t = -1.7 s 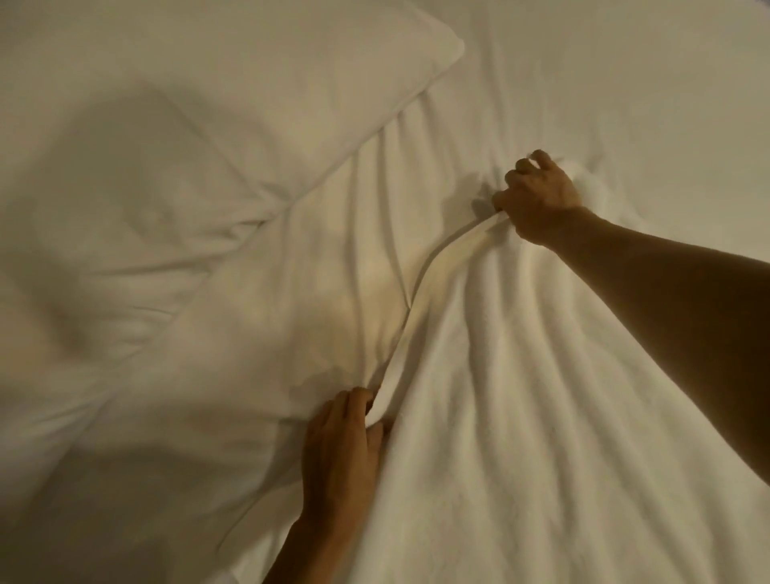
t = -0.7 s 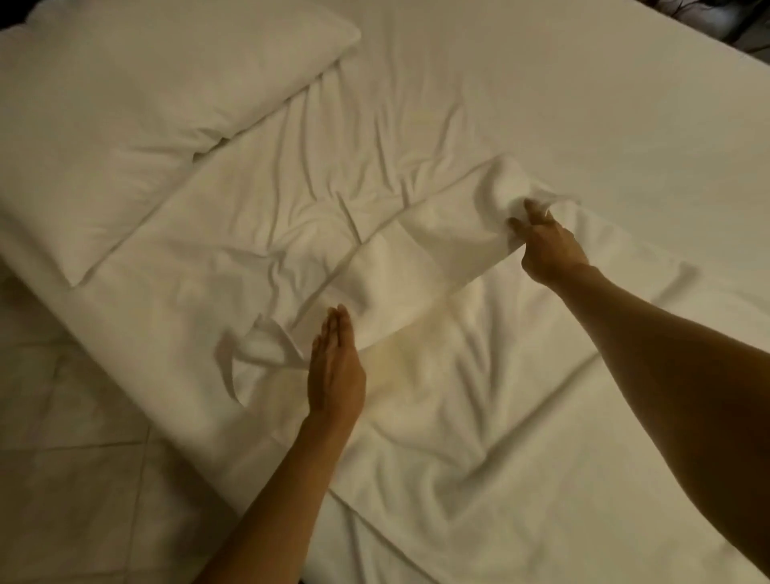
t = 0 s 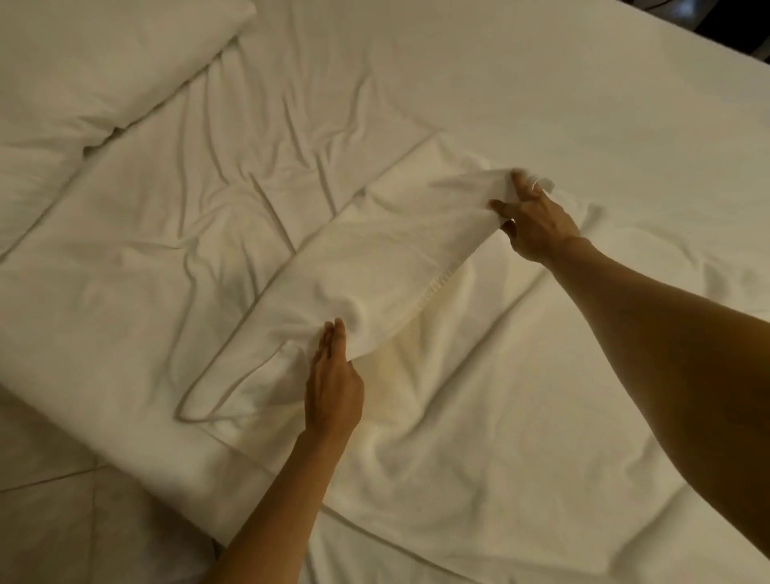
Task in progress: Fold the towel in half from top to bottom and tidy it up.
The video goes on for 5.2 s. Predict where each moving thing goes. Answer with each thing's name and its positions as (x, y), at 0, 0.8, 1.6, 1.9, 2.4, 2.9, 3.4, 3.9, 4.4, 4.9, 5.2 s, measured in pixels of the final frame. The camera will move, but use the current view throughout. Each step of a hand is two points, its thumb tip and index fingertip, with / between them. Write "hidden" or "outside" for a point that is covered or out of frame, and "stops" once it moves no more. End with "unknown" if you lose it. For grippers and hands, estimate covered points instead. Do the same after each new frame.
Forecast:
white towel: (493, 403) (622, 424) (695, 461) (711, 462) (668, 448) (657, 429) (684, 440) (661, 435) (679, 445) (717, 464) (743, 478)
left hand: (336, 357)/(332, 316) (625, 468)/(594, 418) outside outside outside outside outside outside outside outside outside
right hand: (502, 222)/(493, 202) (755, 290)/(727, 263) outside outside outside outside outside outside outside outside outside

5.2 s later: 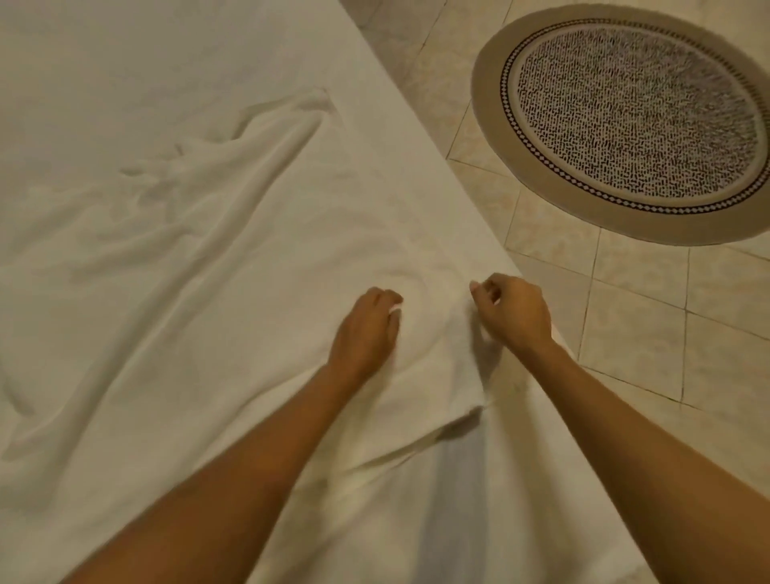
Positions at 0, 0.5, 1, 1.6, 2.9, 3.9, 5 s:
white towel: (229, 325) (275, 296) (310, 283) (299, 265) (310, 258) (305, 299) (158, 371)
left hand: (393, 310)/(396, 300) (391, 221)/(397, 203) (419, 181)/(411, 176) (438, 228)/(431, 196) (339, 144)/(354, 123) (314, 137)/(321, 132) (75, 176)/(123, 151)
right hand: (471, 281)/(479, 296) (455, 362)/(467, 379) (531, 351)/(524, 361) (471, 347)/(503, 325) (467, 348)/(499, 332) (478, 349)/(503, 333) (240, 495)/(261, 412)

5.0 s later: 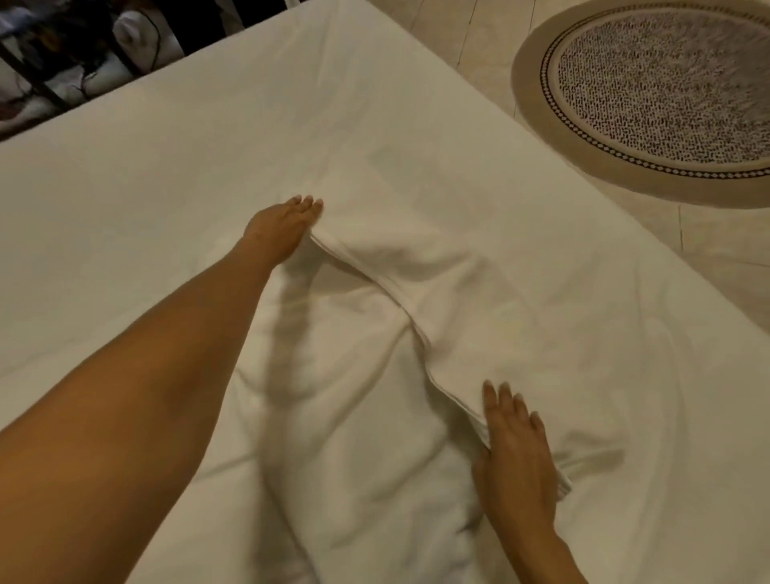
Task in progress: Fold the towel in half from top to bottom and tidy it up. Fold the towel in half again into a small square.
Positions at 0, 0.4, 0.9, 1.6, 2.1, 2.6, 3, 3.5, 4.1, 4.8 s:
white towel: (391, 373) (366, 374) (349, 383) (344, 380) (349, 396) (354, 402) (350, 397) (356, 401) (358, 401) (350, 398)
left hand: (290, 218)/(319, 192) (192, 230)/(219, 207) (220, 313)/(222, 275) (260, 349)/(249, 322) (273, 422)/(254, 387) outside/(342, 532) outside/(351, 543) outside outside/(380, 571) (336, 569)/(331, 511)
right hand: (493, 475)/(489, 399) (381, 575)/(379, 467) outside/(319, 524) (298, 558)/(316, 505) (321, 572)/(317, 522) (493, 551)/(448, 488) (514, 484)/(456, 460) (578, 510)/(492, 489) (526, 557)/(474, 471) (524, 500)/(465, 460)

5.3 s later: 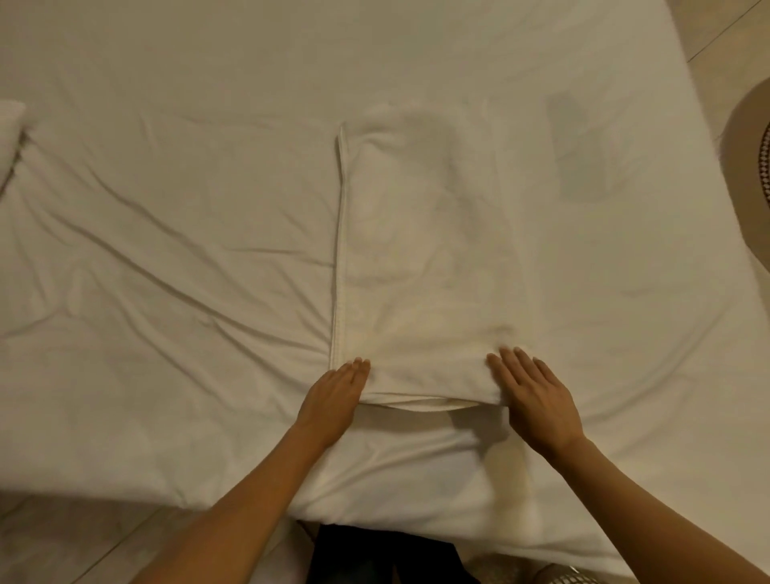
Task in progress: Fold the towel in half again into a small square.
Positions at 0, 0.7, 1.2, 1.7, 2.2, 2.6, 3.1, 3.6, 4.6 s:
white towel: (425, 259) (418, 195) (418, 161) (416, 170) (416, 170) (415, 166) (413, 168) (415, 173) (420, 373)
left hand: (325, 430)/(353, 387) (324, 179)/(343, 140) (333, 92)/(345, 55) (386, 133)/(376, 113) (386, 135)/(374, 113) (394, 178)/(376, 157) (376, 259)/(377, 206) (356, 221)/(368, 183) (343, 453)/(368, 408)
right hand: (532, 408)/(499, 362) (514, 196)/(494, 155) (486, 87)/(480, 62) (442, 124)/(443, 104) (441, 134)/(449, 112) (452, 170)/(459, 147) (474, 243)/(470, 193) (482, 230)/(467, 186) (510, 478)/(479, 419)

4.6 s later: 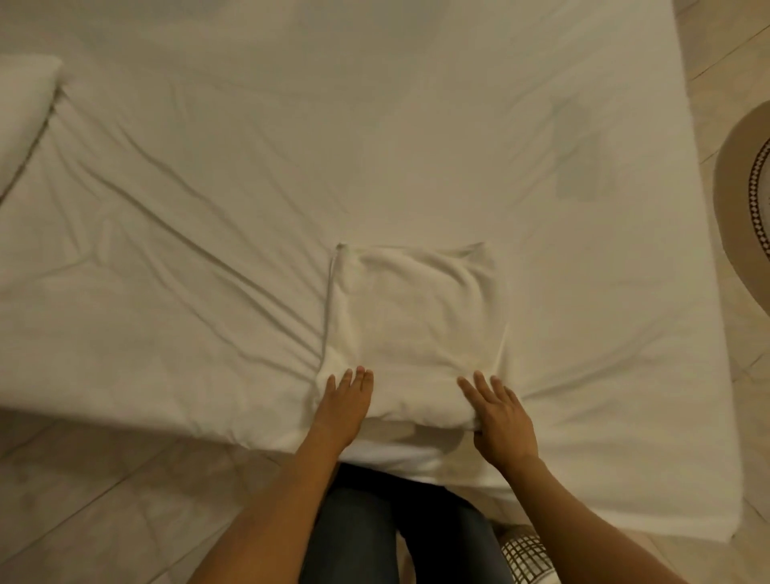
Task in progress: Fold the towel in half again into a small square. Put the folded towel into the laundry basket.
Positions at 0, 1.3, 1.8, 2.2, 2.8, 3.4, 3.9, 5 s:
white towel: (415, 335) (423, 258) (420, 258) (417, 258) (416, 260) (411, 265) (413, 277) (493, 293)
left hand: (343, 396)/(367, 362) (401, 254)/(388, 226) (406, 241)/(391, 220) (405, 243)/(390, 222) (396, 241)/(383, 214) (356, 269)/(332, 266) (364, 265)/(341, 271) (457, 277)/(449, 244)
right hand: (483, 426)/(462, 377) (480, 241)/(473, 215) (449, 233)/(459, 217) (449, 233)/(458, 219) (451, 229)/(459, 218) (366, 229)/(353, 192) (371, 249)/(333, 238) (497, 270)/(448, 190)

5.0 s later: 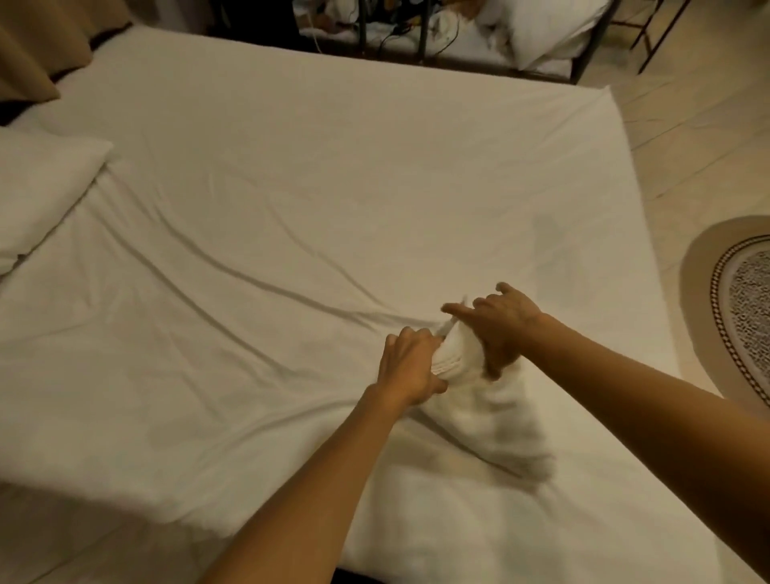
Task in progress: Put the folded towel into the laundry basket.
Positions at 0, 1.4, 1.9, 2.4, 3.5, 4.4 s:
white towel: (479, 397) (668, 579) outside outside outside outside
left hand: (446, 379)/(441, 347) (681, 537)/(713, 539) outside outside outside outside
right hand: (483, 376)/(442, 300) outside outside outside outside outside

